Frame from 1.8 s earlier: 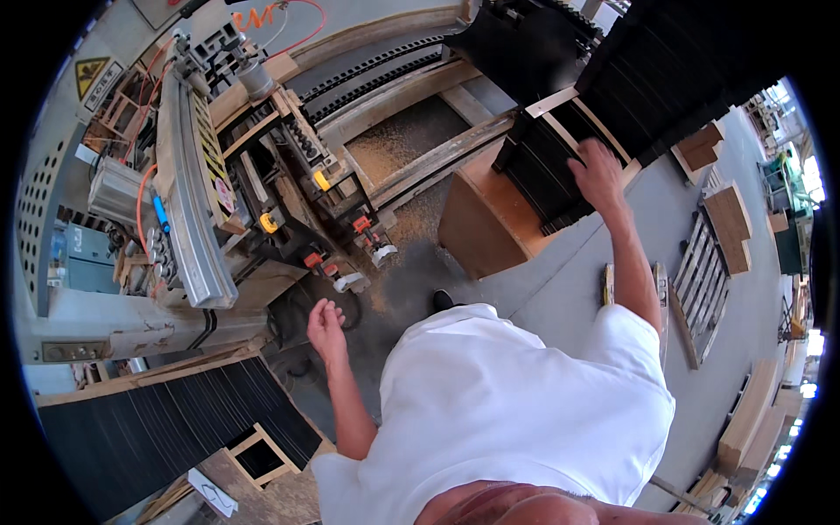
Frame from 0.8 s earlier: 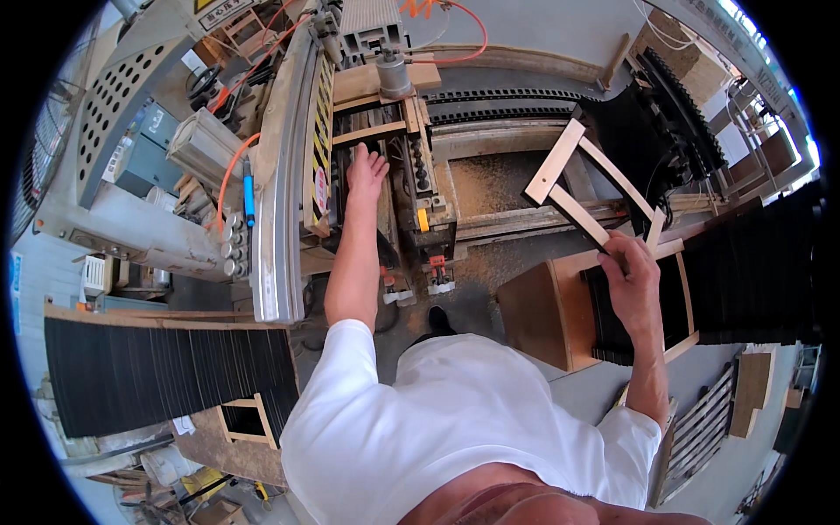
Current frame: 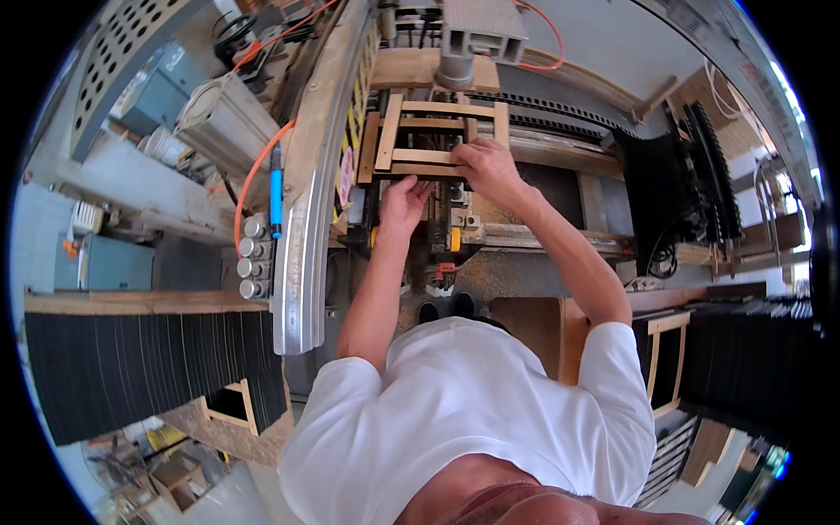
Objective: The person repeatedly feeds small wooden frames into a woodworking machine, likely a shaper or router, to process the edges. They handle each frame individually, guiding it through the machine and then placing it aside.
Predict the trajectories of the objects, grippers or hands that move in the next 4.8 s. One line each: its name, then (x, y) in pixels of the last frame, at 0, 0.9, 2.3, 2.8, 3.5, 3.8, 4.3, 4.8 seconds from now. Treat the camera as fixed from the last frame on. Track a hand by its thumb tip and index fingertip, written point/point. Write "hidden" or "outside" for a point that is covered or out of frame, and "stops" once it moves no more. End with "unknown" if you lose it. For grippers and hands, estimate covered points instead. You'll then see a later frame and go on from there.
small wooden frame: (420, 147) (421, 250) (404, 317) (416, 315) (371, 356) (326, 408) (228, 421) (222, 409)
small wooden frame: (442, 135) (414, 112) (408, 114) (408, 116) (406, 111) (406, 113) (412, 126) (412, 126)
left hand: (414, 176)/(415, 167) (409, 288)/(403, 271) (385, 347)/(383, 336) (391, 341)/(389, 332) (378, 365)/(372, 358) (333, 417)/(328, 411) (231, 436)/(230, 430) (233, 407)/(232, 408)
right hand: (460, 169)/(460, 162) (432, 141)/(430, 129) (423, 139)/(415, 125) (414, 141)/(408, 125) (421, 132)/(409, 114) (423, 127)/(412, 108) (415, 171)/(413, 153) (411, 288)/(407, 274)

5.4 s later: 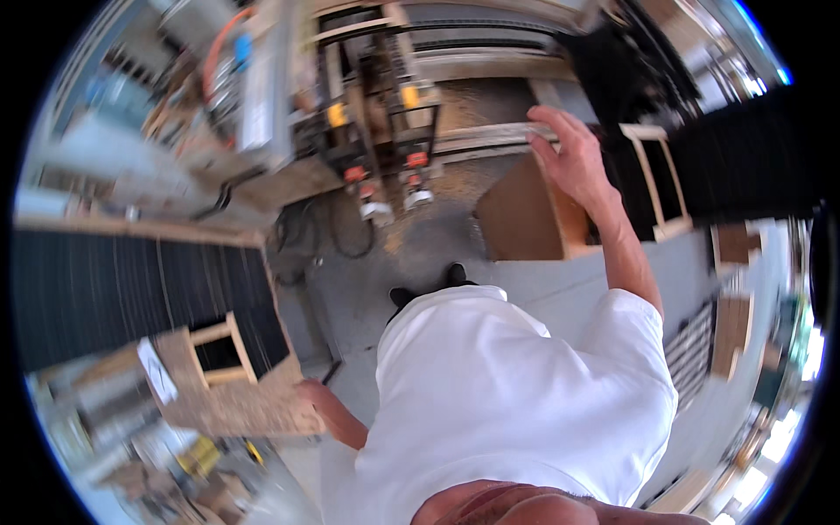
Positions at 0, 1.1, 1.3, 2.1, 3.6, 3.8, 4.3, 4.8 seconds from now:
small wooden frame: (357, 20) (357, 20) (365, 15) (361, 32) (376, 176) (372, 182) (363, 200) (318, 274)
small wooden frame: (656, 181) (617, 99) (573, 76) (372, 39) (356, 23) stops
left hand: (309, 373)/(299, 375) (353, 42)/(357, 52) (349, 32)/(355, 46) (371, 68)/(371, 62) (374, 229)/(368, 215) (368, 231)/(362, 220) (365, 236)/(358, 232) (327, 307)/(322, 300)
right hand: (538, 138)/(539, 119) (629, 154)/(629, 134) (591, 122)/(587, 103) (401, 59)/(391, 48) (378, 38)/(366, 26) stops

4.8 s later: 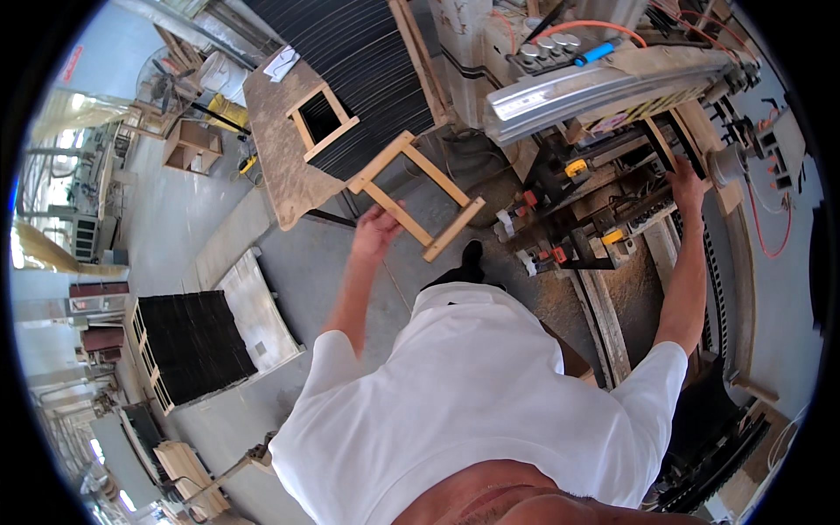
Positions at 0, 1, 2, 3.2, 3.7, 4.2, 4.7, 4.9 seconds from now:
small wooden frame: (415, 194) (325, 115) stops
small wooden frame: (673, 148) (679, 165) (679, 165) (676, 154) (659, 165) (634, 186) (571, 217) (551, 218)
small wooden frame: (575, 498) (575, 498) (580, 493) (692, 310) (664, 172) (679, 154) (671, 146) (671, 148)
left hand: (390, 209)/(396, 202) (306, 125)/(300, 123) (512, 243)/(517, 239) (654, 144)/(654, 153) (631, 178)/(638, 177) (597, 188)/(603, 185) (521, 228)/(531, 219) (502, 229)/(512, 221)
right hand: (670, 174)/(678, 155) (560, 219)/(565, 215) (544, 494)/(552, 499) (659, 352)/(669, 347) (653, 210)/(661, 203) (668, 185)/(674, 178) (667, 176)/(670, 167) (664, 175)/(672, 166)

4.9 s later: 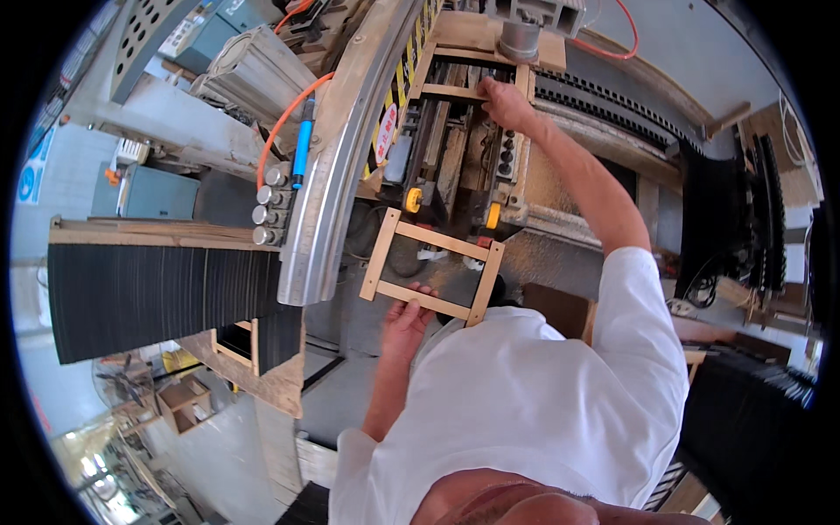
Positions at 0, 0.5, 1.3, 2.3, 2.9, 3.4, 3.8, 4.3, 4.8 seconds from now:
small wooden frame: (432, 268) (407, 282) (376, 305) (238, 332) (234, 342) stops
small wooden frame: (690, 370) (690, 370) (690, 370) (690, 370) (690, 370) (669, 380) (687, 358) (664, 300) (601, 193)
left hand: (415, 301)/(417, 285) (390, 308)/(393, 295) (377, 318)/(377, 309) (234, 345)/(237, 345) (331, 335)/(335, 328) (434, 307)/(437, 299) (444, 244)/(449, 239) (458, 97)/(464, 107) (461, 94)/(467, 98)
right hand: (487, 106)/(485, 92) (485, 104)/(482, 92) (488, 99)/(487, 86) (454, 192)/(453, 180) (543, 325)/(552, 312) (638, 415)/(649, 413) (655, 413)/(667, 405) (636, 366)/(649, 356) (598, 253)/(604, 239)

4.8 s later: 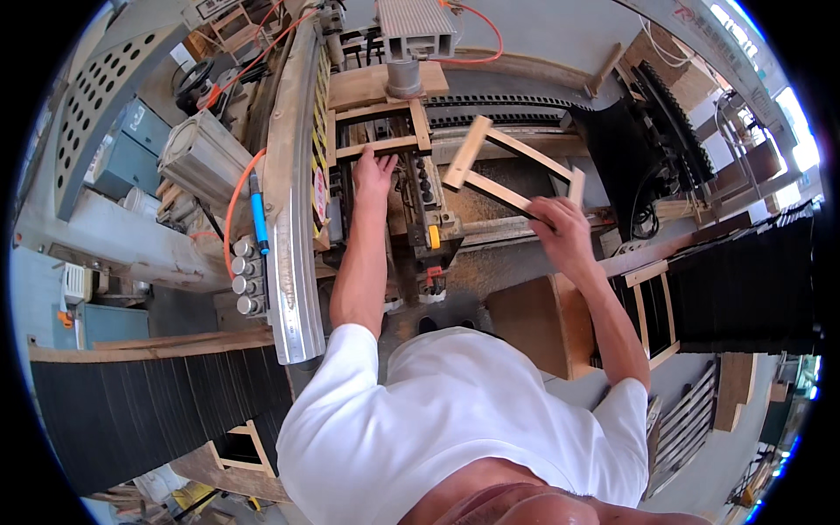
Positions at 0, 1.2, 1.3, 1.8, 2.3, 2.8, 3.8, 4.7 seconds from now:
small wooden frame: (379, 130) (401, 247) (402, 259) (405, 303) (379, 333) (365, 353) (235, 442) (234, 450)
small wooden frame: (514, 175) (378, 124) (373, 125) (373, 124) (370, 126) (370, 123) (379, 134) (379, 134)
left hand: (366, 145)/(371, 148) (392, 290)/(387, 275) (396, 303)/(390, 288) (401, 345)/(395, 330) (383, 368)/(378, 356) (370, 371)/(365, 363) (240, 462)/(241, 457) (262, 430)/(242, 429)
right hand: (533, 223)/(532, 208) (400, 147)/(395, 140) (395, 148)/(390, 141) (392, 146)/(380, 131) (389, 148)/(379, 133) (392, 140)/(379, 127) (395, 249)/(392, 237) (457, 319)/(454, 308)

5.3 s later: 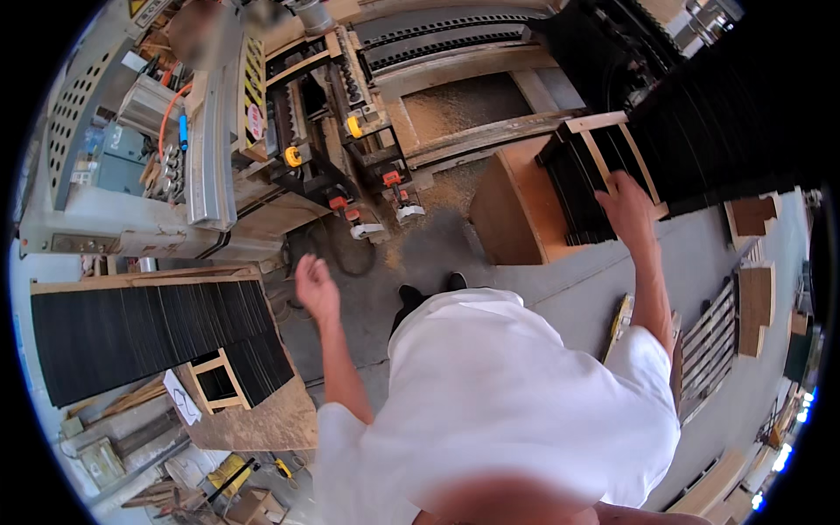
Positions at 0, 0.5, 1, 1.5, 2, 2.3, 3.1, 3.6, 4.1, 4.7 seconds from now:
small wooden frame: (299, 59) (299, 59) (306, 61) (307, 76) (315, 118) (318, 161) (307, 233) (272, 335) (223, 389) (212, 384)
small wooden frame: (617, 164) (619, 146) (457, 53) (319, 70) (305, 56) (296, 59) (295, 58) (294, 58) (261, 81) (261, 81)
left hand: (318, 262)/(306, 255) (313, 97)/(314, 102) (303, 75)/(310, 81) (324, 103)/(324, 95) (320, 153)/(318, 145) (327, 206)/(323, 196) (320, 273)/(314, 265) (290, 364)/(287, 359) (234, 416)/(235, 412) (243, 378)/(246, 373)
right hand: (603, 193)/(613, 179) (616, 178)/(619, 164) (474, 86)/(468, 72) (343, 88)/(335, 80) (333, 65)/(327, 60) (322, 70)/(317, 67) (319, 72)/(313, 64) (324, 65)/(313, 54) (309, 88)/(307, 79) (382, 149)/(378, 136)

